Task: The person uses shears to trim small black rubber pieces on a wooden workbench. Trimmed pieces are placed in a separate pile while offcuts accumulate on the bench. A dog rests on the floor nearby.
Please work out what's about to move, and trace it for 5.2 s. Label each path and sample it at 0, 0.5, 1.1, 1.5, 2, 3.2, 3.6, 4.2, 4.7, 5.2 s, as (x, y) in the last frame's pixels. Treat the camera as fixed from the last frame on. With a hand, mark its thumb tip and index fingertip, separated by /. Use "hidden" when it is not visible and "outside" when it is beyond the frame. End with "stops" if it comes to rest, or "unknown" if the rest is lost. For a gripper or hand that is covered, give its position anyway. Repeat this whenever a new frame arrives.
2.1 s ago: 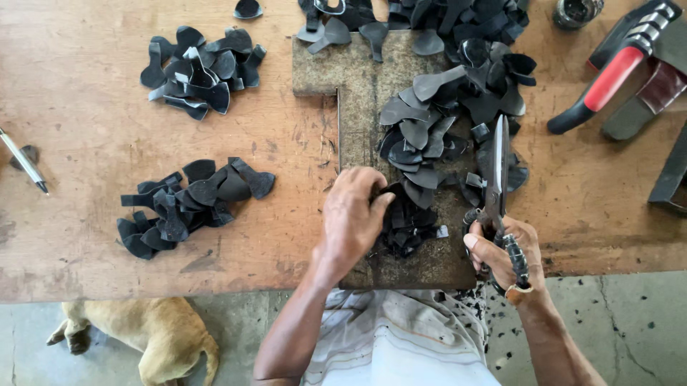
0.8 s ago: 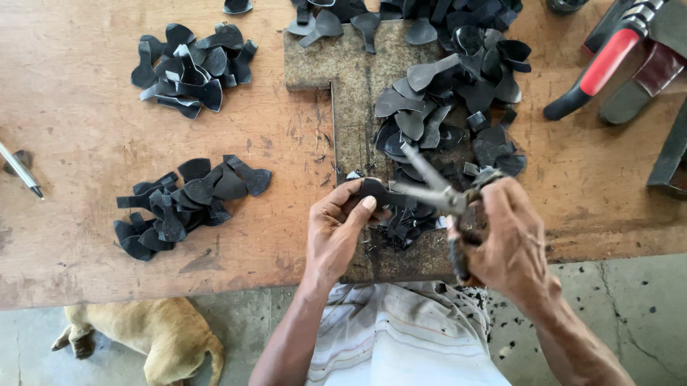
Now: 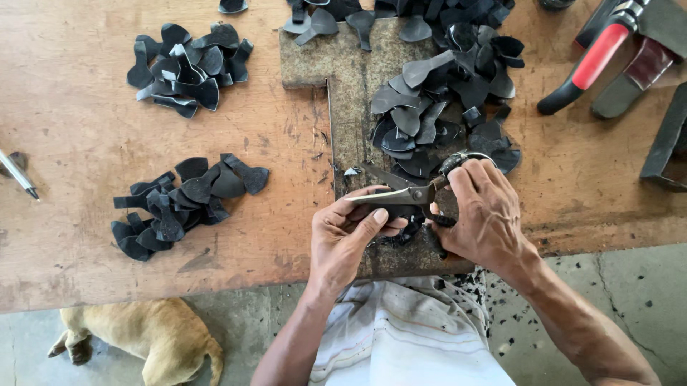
large metal shears: (416, 195) (416, 199) (417, 201) (424, 196) (426, 204) (453, 194) (425, 204) (422, 204) (422, 205) (468, 198)
black paddle-shaped rubber piece: (381, 208) (380, 214) (383, 220) (374, 210) (369, 215) (371, 204) (377, 208) (371, 218) (369, 220) (355, 193)
left hand: (381, 211)/(382, 187) (381, 215)/(384, 194) (378, 219)/(381, 198) (376, 214)/(375, 200) (378, 220)/(388, 203) (373, 208)/(375, 194) (389, 220)/(390, 203) (391, 226)/(389, 213) (391, 228)/(392, 208) (369, 200)/(361, 201)
right hand: (436, 210)/(451, 185) (434, 207)/(450, 188) (441, 206)/(454, 201) (445, 198)/(464, 205) (450, 196)/(468, 194) (472, 194)/(490, 203) (450, 204)/(462, 191) (446, 194)/(461, 193) (446, 202)/(464, 202) (474, 211)/(494, 198)

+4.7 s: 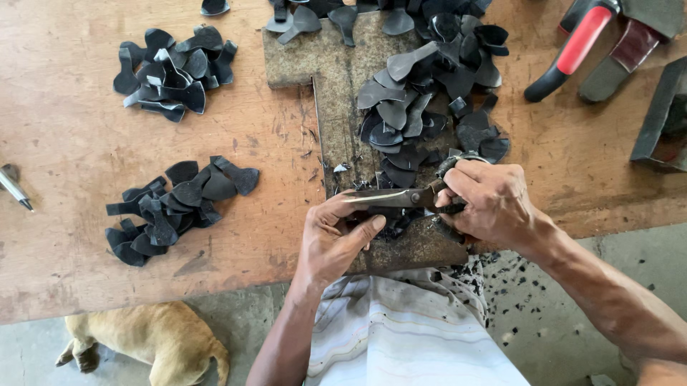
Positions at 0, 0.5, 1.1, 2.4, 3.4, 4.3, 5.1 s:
large metal shears: (414, 197) (461, 188) (416, 194) (445, 183) (462, 154) (461, 166) (453, 176)
black paddle-shaped rubber piece: (364, 216) (346, 189) (351, 204) (345, 211) (253, 182) (221, 178) (221, 178)
bunch of black rubber pieces: (392, 113) (392, 113) (392, 113) (392, 113) (392, 113) (404, 118) (399, 163)
long dark grey rubber piece: (408, 61) (408, 61) (408, 61) (408, 61) (408, 61) (408, 58) (398, 116)
left hand: (384, 222)/(384, 202) (361, 195)/(353, 196) (368, 217)/(352, 174) (363, 209)/(367, 196) (259, 176)/(246, 161) (420, 104)/(400, 83) (378, 142)/(364, 118)
right hand: (439, 193)/(456, 193) (467, 201)/(486, 187) (441, 185)/(457, 179) (443, 201)/(472, 195) (446, 172)/(473, 172) (442, 189)/(462, 190) (438, 194)/(459, 193)

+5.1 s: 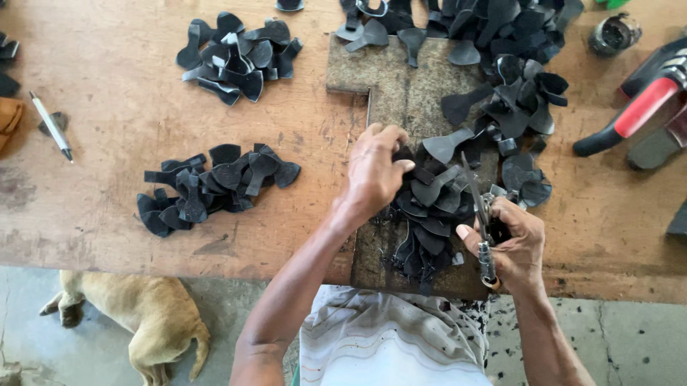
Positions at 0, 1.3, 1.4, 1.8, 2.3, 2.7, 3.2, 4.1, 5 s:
large metal shears: (481, 214) (488, 225) (472, 231) (444, 230) (435, 227) (435, 226) (438, 226) (458, 228) (441, 227)
black rubber piece with white edge: (404, 157) (389, 193) (389, 198) (395, 209) (401, 226) (402, 231) (407, 234) (383, 221) (388, 228)
left hand: (413, 165)/(403, 139) (383, 200)/(380, 172) (382, 200)/(382, 182) (392, 215)/(400, 198) (395, 232)/(405, 214) (396, 236)/(406, 218) (401, 235)/(414, 223) (395, 230)/(400, 214) (403, 241)/(409, 229)
right hand: (463, 229)/(484, 233) (476, 233)/(507, 251) (473, 240)/(500, 245) (462, 238)/(480, 223) (452, 236)/(469, 218) (456, 224)/(475, 221) (462, 228)/(477, 227) (475, 224)/(493, 222) (466, 217)/(485, 225)

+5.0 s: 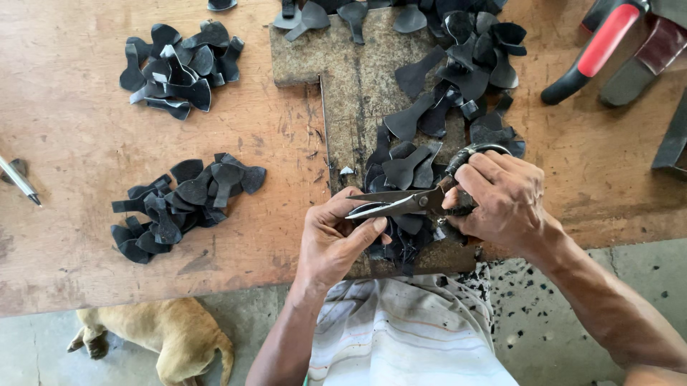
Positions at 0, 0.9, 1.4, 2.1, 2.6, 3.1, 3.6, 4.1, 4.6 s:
large metal shears: (423, 200) (451, 186) (417, 198) (418, 199) (420, 199) (431, 188) (436, 195) (463, 164) (437, 192)
black rubber piece with white edge: (367, 212) (367, 204) (371, 209) (367, 216) (368, 216) (376, 209) (369, 196) (346, 194) (356, 193)
left hand: (384, 223)/(388, 210) (370, 207)/(372, 190) (387, 219)/(388, 204) (385, 220)/(385, 205) (387, 223)/(387, 206) (380, 216)/(383, 196) (375, 205)/(369, 186) (348, 198)/(348, 196) (365, 202)/(354, 174)
right hand: (446, 186)/(466, 191) (476, 183)/(494, 186) (439, 190)/(457, 181) (442, 187)/(457, 185) (440, 190)/(461, 190) (455, 180)/(472, 186) (463, 188)/(480, 190) (475, 174)/(496, 176) (456, 186)/(477, 177)

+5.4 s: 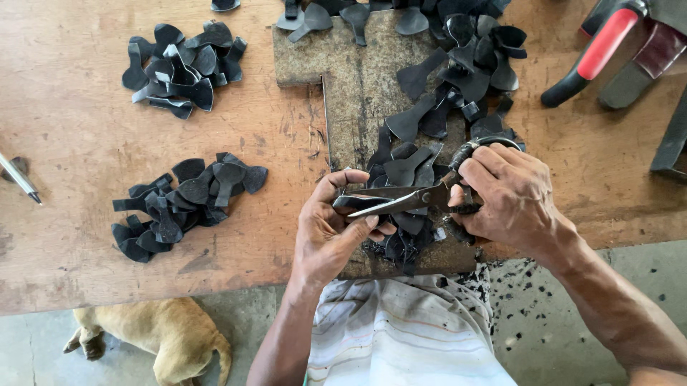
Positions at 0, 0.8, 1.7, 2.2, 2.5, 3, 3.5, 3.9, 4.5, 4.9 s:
large metal shears: (425, 197) (439, 191) (418, 194) (417, 195) (418, 195) (433, 182) (435, 178) (440, 179) (474, 158) (503, 176)
black rubber piece with white edge: (360, 202) (367, 196) (370, 210) (368, 212) (369, 211) (391, 199) (396, 199) (399, 198) (393, 197) (243, 113)
left hand: (374, 214)/(362, 177) (368, 202)/(366, 186) (375, 210)/(382, 191) (376, 206)/(387, 198) (376, 209)/(387, 200) (383, 202)/(387, 187) (388, 183)/(373, 161) (387, 179)/(387, 167) (387, 203)/(393, 186) (227, 139)/(229, 111)
right hand: (458, 182)/(470, 180) (458, 190)/(477, 183) (437, 188)/(458, 185) (440, 185)/(460, 184) (442, 184)/(461, 188) (418, 215)/(429, 198) (416, 210)/(435, 199) (418, 206)/(439, 196) (451, 214)/(461, 196) (486, 212)/(496, 209)

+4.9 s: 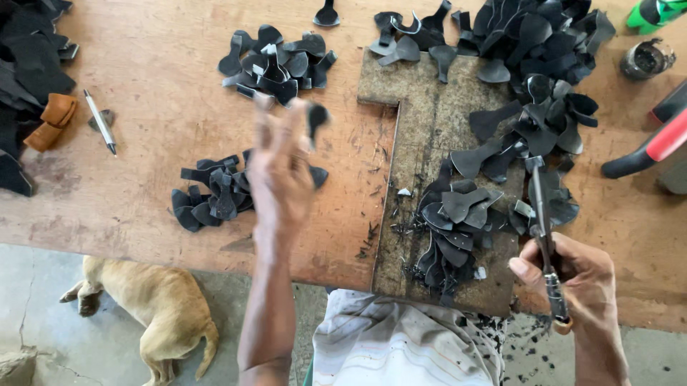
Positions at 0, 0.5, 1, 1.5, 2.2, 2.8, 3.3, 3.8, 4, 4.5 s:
large metal shears: (543, 236) (468, 289) (552, 249) (569, 253) (489, 246) (461, 242) (456, 234) (449, 233) stops
black rubber piece with white edge: (316, 118) (293, 100) stops
black paddle-shaped rubber piece: hidden hidden (425, 210) (435, 219) (417, 212) (423, 226) (418, 226) (414, 229) (413, 232) (413, 235)
left hand: (296, 137)/(307, 113) (473, 274)/(478, 271) (447, 218)/(428, 188) (426, 228)/(425, 213) (410, 218)/(413, 202) (417, 243)/(422, 216) (413, 236)/(419, 217) (412, 232)/(418, 218) (414, 236)/(421, 222) (413, 241)/(420, 229)
right hand: (519, 268)/(529, 266) (486, 333)/(461, 317) (519, 273)/(520, 274) (527, 276)/(528, 270) (498, 255)/(527, 264) (486, 256)/(508, 236) (475, 252)/(495, 236) (469, 248)/(487, 230) (468, 248)/(485, 227) (473, 237)/(489, 228)

